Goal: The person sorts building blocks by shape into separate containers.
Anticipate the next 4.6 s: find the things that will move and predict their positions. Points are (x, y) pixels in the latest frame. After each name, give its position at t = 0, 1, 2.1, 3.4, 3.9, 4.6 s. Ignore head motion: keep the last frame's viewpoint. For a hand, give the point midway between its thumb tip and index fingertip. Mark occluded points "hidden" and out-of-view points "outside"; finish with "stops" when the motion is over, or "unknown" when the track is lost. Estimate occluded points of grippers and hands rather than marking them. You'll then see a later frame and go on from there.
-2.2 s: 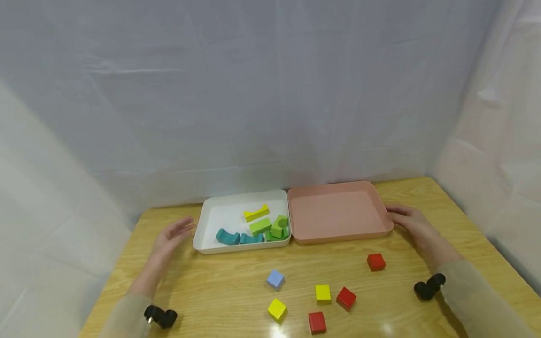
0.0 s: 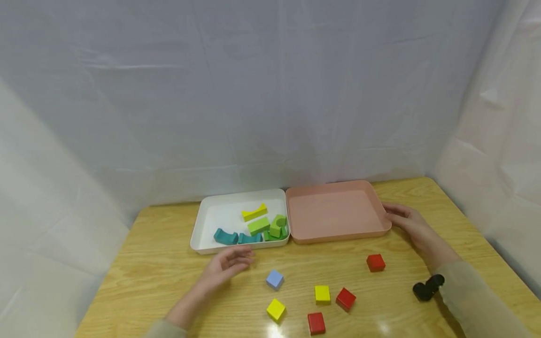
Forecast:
left hand: (243, 253) (259, 261) (268, 271) stops

